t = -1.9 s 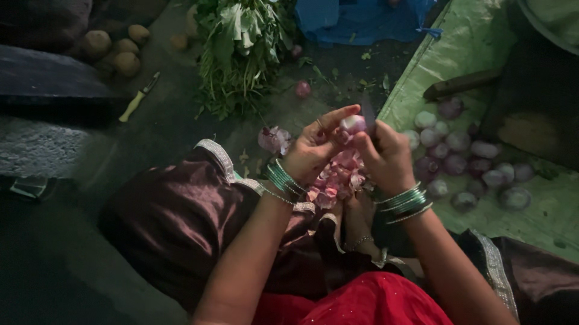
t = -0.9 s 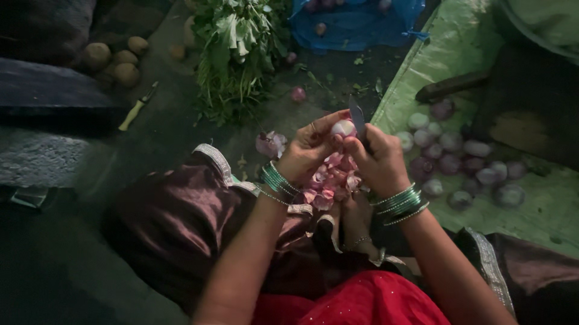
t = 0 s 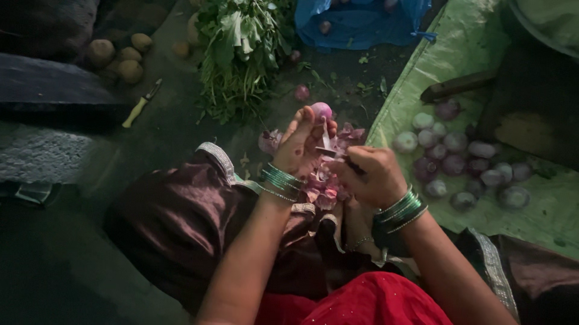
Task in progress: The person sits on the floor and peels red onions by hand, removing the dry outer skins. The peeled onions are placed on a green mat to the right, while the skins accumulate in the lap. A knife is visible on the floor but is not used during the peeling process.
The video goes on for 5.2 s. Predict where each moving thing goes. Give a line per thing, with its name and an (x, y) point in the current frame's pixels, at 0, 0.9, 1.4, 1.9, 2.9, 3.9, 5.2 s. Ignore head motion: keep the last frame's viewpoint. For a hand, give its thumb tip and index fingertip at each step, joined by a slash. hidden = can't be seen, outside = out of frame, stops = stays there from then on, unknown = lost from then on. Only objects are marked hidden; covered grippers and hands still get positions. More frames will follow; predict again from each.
small paring knife: (337, 154) (356, 127) (341, 130) (329, 150) (312, 180) (367, 134) (324, 177)
small red onion: (320, 113) (336, 132) (337, 137) (329, 125) (468, 155) stops
small red onion: (302, 92) (302, 92) (302, 92) (302, 92) hidden (351, 145) (338, 116)
left hand: (304, 110)/(321, 112) (342, 131)/(344, 116) (351, 136)/(348, 126) (325, 117)/(325, 107) (311, 101)/(312, 82) (366, 151)/(364, 135) (319, 117)/(330, 101)
right hand: (332, 165)/(357, 173) (341, 157)/(352, 149) (345, 152)/(344, 147) (352, 133)/(348, 160) (321, 180)/(331, 190) (348, 157)/(364, 146) (320, 186)/(334, 176)

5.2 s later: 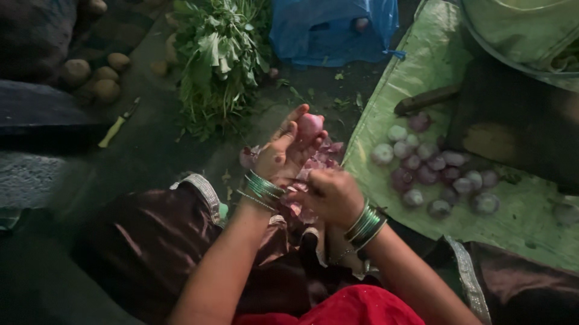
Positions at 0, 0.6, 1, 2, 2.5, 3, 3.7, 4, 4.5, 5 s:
small paring knife: (299, 185) (341, 136) (342, 134) (335, 135) (339, 133) (344, 131) (330, 144) (304, 181) (341, 138) (332, 148)
small red onion: (310, 126) (326, 137) (326, 138) (320, 138) (313, 130) (327, 137) (314, 132) (286, 121) (326, 145) (322, 152)
left hand: (293, 127)/(303, 111) (322, 151)/(328, 123) (316, 146)/(325, 126) (327, 150)/(323, 123) (302, 132)/(312, 116) (322, 145)/(326, 115) (306, 134)/(313, 119) (270, 115)/(288, 121) (329, 155)/(329, 132) (337, 155)/(330, 140)
right hand: (295, 194)/(309, 184) (334, 142)/(334, 142) (336, 144)/(335, 150) (334, 142)/(332, 150) (297, 181)/(301, 182) (330, 143)/(329, 146) (335, 144)/(326, 162) (305, 190)/(310, 186) (327, 163)/(344, 160) (329, 164)/(333, 163)

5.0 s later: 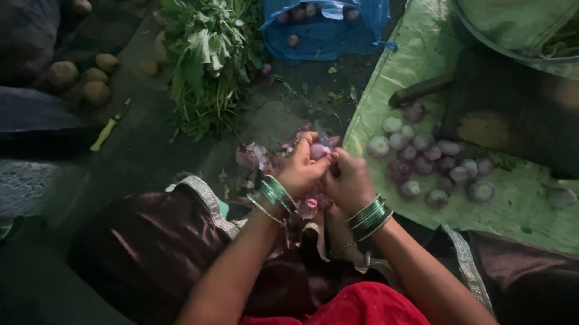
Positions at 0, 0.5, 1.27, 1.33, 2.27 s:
small paring knife: (327, 147) (310, 158) (305, 201) (305, 203) hidden
small red onion: (292, 41) (292, 41) (292, 41) (292, 41) outside
left hand: (333, 154)/(326, 138) (285, 126)/(292, 135) (436, 149)/(445, 135) (445, 156)/(455, 144) (295, 39)/(293, 44)
right hand: (325, 163)/(329, 162) (307, 166)/(314, 177) (304, 193)/(320, 200) (304, 195)/(320, 200) unknown

